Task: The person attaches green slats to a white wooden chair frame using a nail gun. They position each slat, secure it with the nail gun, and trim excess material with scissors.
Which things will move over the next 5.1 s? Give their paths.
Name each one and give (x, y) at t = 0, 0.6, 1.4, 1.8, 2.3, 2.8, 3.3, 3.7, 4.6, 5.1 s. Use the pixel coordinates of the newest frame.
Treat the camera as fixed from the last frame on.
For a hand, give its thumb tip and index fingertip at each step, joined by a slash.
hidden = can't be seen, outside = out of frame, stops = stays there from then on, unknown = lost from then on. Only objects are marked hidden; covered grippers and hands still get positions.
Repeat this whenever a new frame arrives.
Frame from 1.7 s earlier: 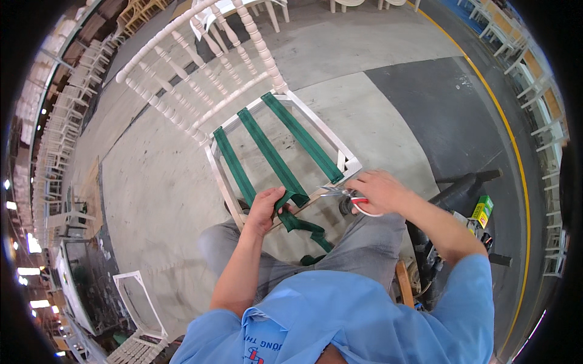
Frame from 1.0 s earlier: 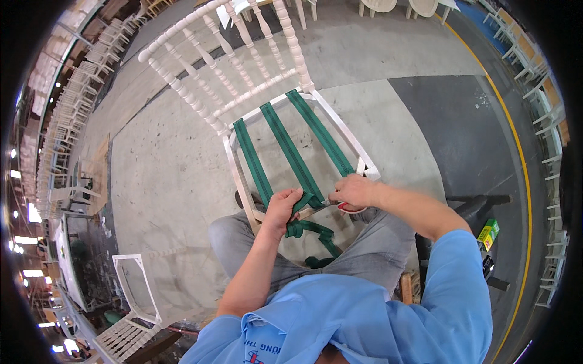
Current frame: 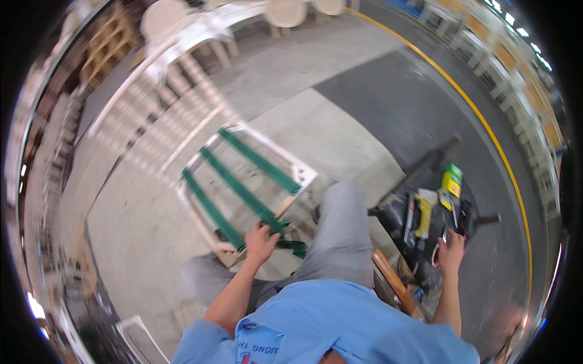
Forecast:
yellow pneumatic nail gun: (422, 213) (422, 213) (422, 213) (422, 213) (422, 213) (422, 213) hidden hidden (430, 207) (420, 191)
green webbing strap: (276, 231) (251, 219) (258, 231) (243, 237) (239, 233) (235, 221) (236, 201) (237, 201) (241, 206) (241, 205)
left hand: (279, 234)/(272, 228) (246, 220)/(246, 216) (263, 243)/(262, 235) (235, 234)/(237, 235) (234, 230)/(231, 228) (222, 208)/(218, 208) (206, 182)/(200, 177) (214, 182)/(202, 171) stops
right hand: (441, 240)/(449, 230) (267, 247)/(264, 236) (256, 225)/(258, 228) (245, 229)/(242, 225) (240, 222)/(234, 216) (223, 200)/(222, 197) (208, 165)/(209, 165) (205, 166)/(208, 163) (433, 206)/(437, 212) (425, 198)/(428, 182)

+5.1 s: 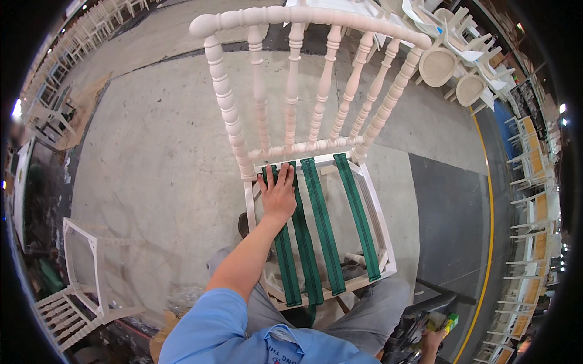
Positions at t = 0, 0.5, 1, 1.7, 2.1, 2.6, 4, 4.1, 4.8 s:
yellow pneumatic nail gun: (434, 326) (343, 204) (305, 183) (305, 185) (301, 182) (299, 183) (464, 325) (457, 338) (423, 337)
green webbing strap: (304, 237) (306, 238) (305, 239) (305, 240) (305, 238) (306, 237) (305, 225) (304, 220) (304, 238)
left hand: (292, 187)/(291, 166) (292, 188)/(292, 169) (297, 186)/(294, 167) (294, 189)/(284, 180) (291, 184)/(286, 186) (291, 183)/(287, 186) (293, 170)/(297, 169) (298, 179)/(303, 180) (315, 277)/(319, 280)
right hand: (428, 328)/(437, 318) (341, 195)/(343, 193) (299, 172)/(304, 178) (299, 175)/(303, 181) (293, 172)/(299, 179) (290, 174)/(297, 182) (467, 309)/(467, 308) (462, 320)/(460, 321) (443, 322)/(442, 323)

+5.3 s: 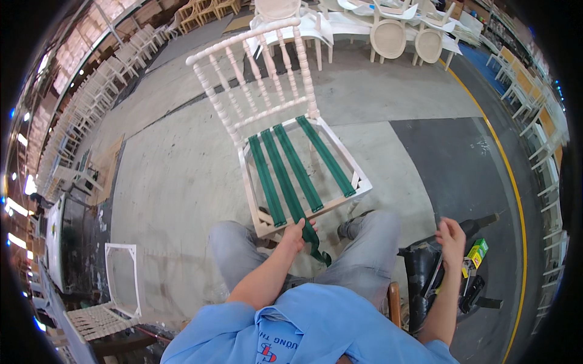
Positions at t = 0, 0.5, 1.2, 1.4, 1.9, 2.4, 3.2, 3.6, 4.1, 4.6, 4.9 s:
yellow pneumatic nail gun: (441, 268) (441, 268) (441, 268) (441, 268) (441, 268) (441, 268) (441, 268) (441, 268) (441, 268) (453, 279) (439, 237)
green webbing strap: (291, 198) (295, 201) (288, 187) (288, 185) (286, 185) (289, 194) (285, 207) (289, 198) (285, 182) (294, 179) (297, 176)
left hand: (303, 216)/(309, 218) (314, 238)/(320, 241) (307, 226)/(303, 201) (305, 228)/(303, 204) (307, 229)/(305, 206) (305, 242)/(306, 246) (301, 230)/(305, 231) (302, 221)/(306, 219) (307, 206)/(310, 205) (308, 206)/(313, 207) (311, 204)/(315, 204)
right hand: (440, 224)/(439, 220) (303, 229)/(305, 237) (305, 234)/(306, 229) (313, 231)/(314, 233) (314, 211)/(299, 219) (316, 202)/(302, 207) (322, 216)/(309, 224) (320, 217)/(309, 226) (362, 224)/(360, 225) (445, 283)/(451, 277) (429, 241)/(437, 230)

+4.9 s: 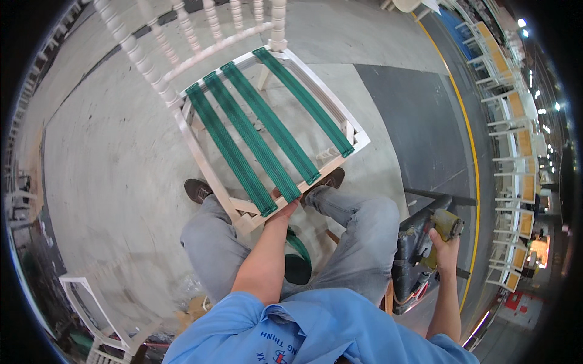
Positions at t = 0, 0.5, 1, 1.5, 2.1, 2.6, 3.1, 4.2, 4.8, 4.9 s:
yellow pneumatic nail gun: (441, 235) (322, 203) (314, 209) (330, 212) (352, 218) (318, 206) (304, 214) (436, 269) (443, 260) (443, 260)
green webbing strap: (255, 141) (265, 138) (264, 136) (265, 135) (273, 166) (274, 171) (272, 175) (273, 186) (270, 194) (271, 202)
left hand: (279, 179)/(284, 178) (280, 177)/(288, 176) (282, 176)/(287, 177) (289, 182)/(300, 185) (290, 207)/(293, 209) (269, 172)/(277, 176) (269, 172)/(281, 173) (282, 196)/(262, 183) (283, 204)/(260, 194) (282, 211)/(259, 203)
right hand: (428, 235)/(435, 221) (311, 206)/(319, 203) (305, 213)/(311, 203) (322, 212)/(328, 206) (338, 202)/(342, 202) (309, 201)/(315, 196) (303, 209)/(308, 198) (431, 239)/(422, 243) (412, 285)/(420, 283) (419, 288)/(422, 284)

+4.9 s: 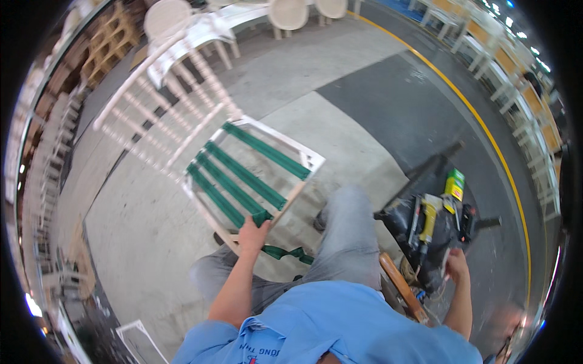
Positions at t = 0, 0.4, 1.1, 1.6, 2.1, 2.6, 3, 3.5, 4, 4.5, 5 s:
red-and-white handled scissors: (445, 262) (412, 219) (279, 230) (274, 235) (422, 206) (444, 242) (441, 248) stops
green webbing strap: (260, 217) (256, 237) (253, 244) (249, 242) (298, 202) (295, 224) (258, 167) (233, 170) (240, 198) (273, 219) (263, 216)
left hand: (269, 221)/(253, 221) (264, 243)/(252, 240) (246, 232)/(250, 237) (243, 233)/(247, 234) (300, 217)/(295, 207) (301, 234)/(292, 230) (260, 170)/(267, 174) (196, 150)/(210, 145) (232, 191)/(240, 190) (259, 209)/(263, 209) (254, 203)/(256, 204)
right hand: (445, 256)/(450, 251) (405, 223)/(412, 204) (293, 230)/(281, 224) (286, 235)/(275, 225) (404, 209)/(418, 205) (440, 244)/(449, 235) (320, 194)/(313, 177) (277, 230)/(264, 220) (278, 217)/(272, 208) (270, 209)/(269, 211) (269, 202)/(265, 195)

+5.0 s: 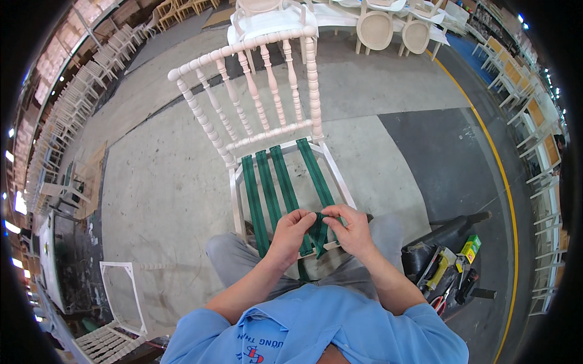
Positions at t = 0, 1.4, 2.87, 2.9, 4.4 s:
yellow pneumatic nail gun: (441, 268) hidden (446, 263) (445, 260) (286, 147)
green webbing strap: (318, 229) (305, 191) stops
left hand: (314, 215)/(315, 216) (293, 175)/(289, 163) (295, 166)/(291, 151) stops
right hand: (328, 220)/(327, 213) (294, 146)/(296, 148) (441, 272)/(447, 266) (442, 271)/(450, 262) (294, 147)/(298, 151)

